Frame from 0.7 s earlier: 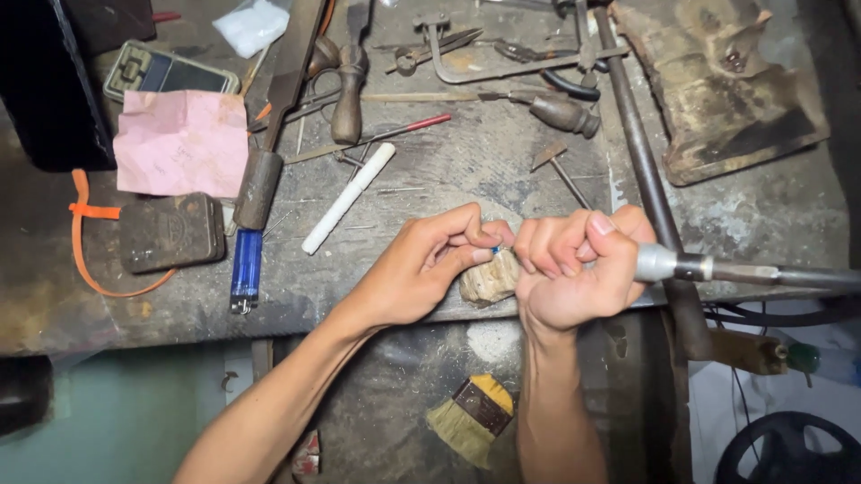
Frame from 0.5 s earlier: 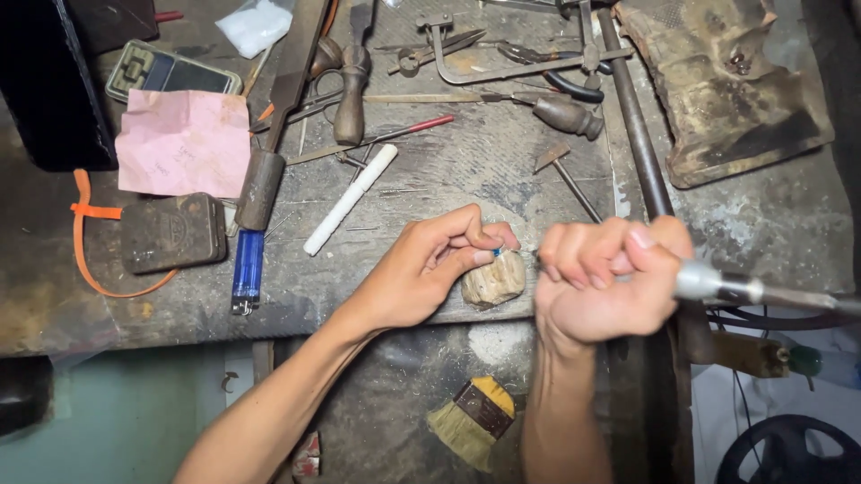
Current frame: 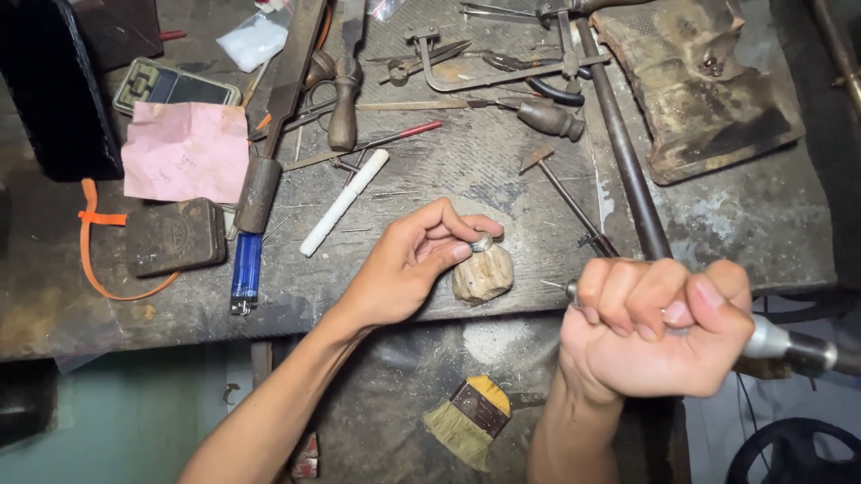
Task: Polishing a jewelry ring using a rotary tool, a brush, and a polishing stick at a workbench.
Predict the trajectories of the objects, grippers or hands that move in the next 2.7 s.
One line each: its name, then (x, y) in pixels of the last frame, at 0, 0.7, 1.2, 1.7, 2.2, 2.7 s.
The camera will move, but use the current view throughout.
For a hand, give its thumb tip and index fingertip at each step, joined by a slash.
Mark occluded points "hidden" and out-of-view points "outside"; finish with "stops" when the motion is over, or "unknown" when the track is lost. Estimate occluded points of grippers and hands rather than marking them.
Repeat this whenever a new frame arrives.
silver rotary tool handpiece: (761, 337) (781, 349) (771, 333) (715, 308) (722, 315) (692, 291)
small silver ring: (482, 243) (443, 243) (435, 237) (435, 237) (435, 237) (473, 246)
white polishing stick: (344, 203) (344, 203) (350, 196) (488, 277) (377, 216) (334, 201)
left hand: (466, 246)/(465, 247) (441, 241)/(456, 226) (365, 198)/(354, 185) (483, 291)/(484, 274) (395, 222)/(388, 200) (466, 252)/(478, 217)
right hand: (698, 288)/(680, 321) (719, 301)/(696, 335) (707, 288)/(688, 324) (662, 257)/(646, 298) (672, 261)/(649, 301) (649, 240)/(628, 280)

